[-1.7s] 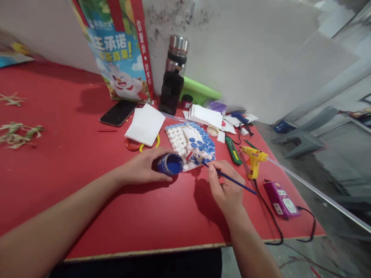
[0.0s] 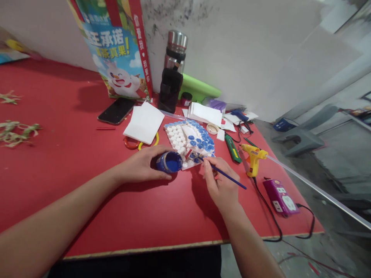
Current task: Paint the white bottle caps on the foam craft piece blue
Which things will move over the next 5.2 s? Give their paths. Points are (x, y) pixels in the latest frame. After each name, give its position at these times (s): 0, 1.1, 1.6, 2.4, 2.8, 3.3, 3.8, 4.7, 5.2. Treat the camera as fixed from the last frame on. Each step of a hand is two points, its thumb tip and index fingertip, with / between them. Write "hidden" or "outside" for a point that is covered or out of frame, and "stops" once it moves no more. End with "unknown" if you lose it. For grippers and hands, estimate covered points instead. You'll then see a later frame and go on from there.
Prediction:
small jar of blue paint: (169, 162) (168, 164) (167, 163) (164, 164) (164, 164) (167, 166) (173, 171) (179, 171) (176, 169)
blue-handled paintbrush: (220, 171) (254, 174) (214, 202) (185, 158) (208, 168) (235, 208) (249, 181) (239, 169) (241, 172)
foam craft piece with white and blue bottle caps: (189, 141) (189, 141) (189, 141) (189, 139) (195, 143) (198, 144) (198, 144) (195, 144) (193, 142)
left hand: (172, 178)/(177, 155) (171, 178)/(176, 156) (169, 179)/(175, 155) (164, 180)/(173, 157) (164, 180)/(173, 158) (167, 181)/(176, 159) (172, 187)/(181, 163) (180, 188)/(186, 166) (177, 184)/(182, 162)
right hand: (207, 163)/(202, 162) (238, 163)/(227, 166) (202, 188)/(190, 174) (186, 163)/(182, 162) (211, 171)/(204, 168) (224, 201)/(213, 183) (234, 175)/(220, 175) (235, 164)/(231, 171) (237, 165)/(229, 174)

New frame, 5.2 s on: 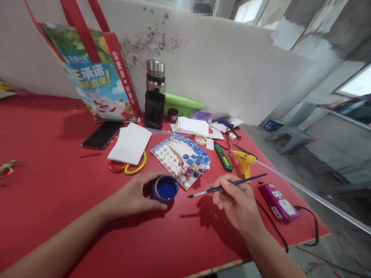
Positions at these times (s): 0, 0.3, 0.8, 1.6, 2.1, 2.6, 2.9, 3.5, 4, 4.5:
blue-handled paintbrush: (227, 185) (242, 173) (211, 181) (208, 182) (210, 182) (221, 183) (225, 185) (233, 187) (223, 179) (220, 180)
right hand: (221, 178)/(216, 189) (227, 166)/(218, 179) (192, 178)/(187, 189) (188, 179)/(184, 188) (190, 180)/(186, 191) (201, 179)/(195, 187) (201, 180)/(195, 188) (210, 175)/(205, 181) (206, 171)/(201, 174) (204, 173)/(199, 177)

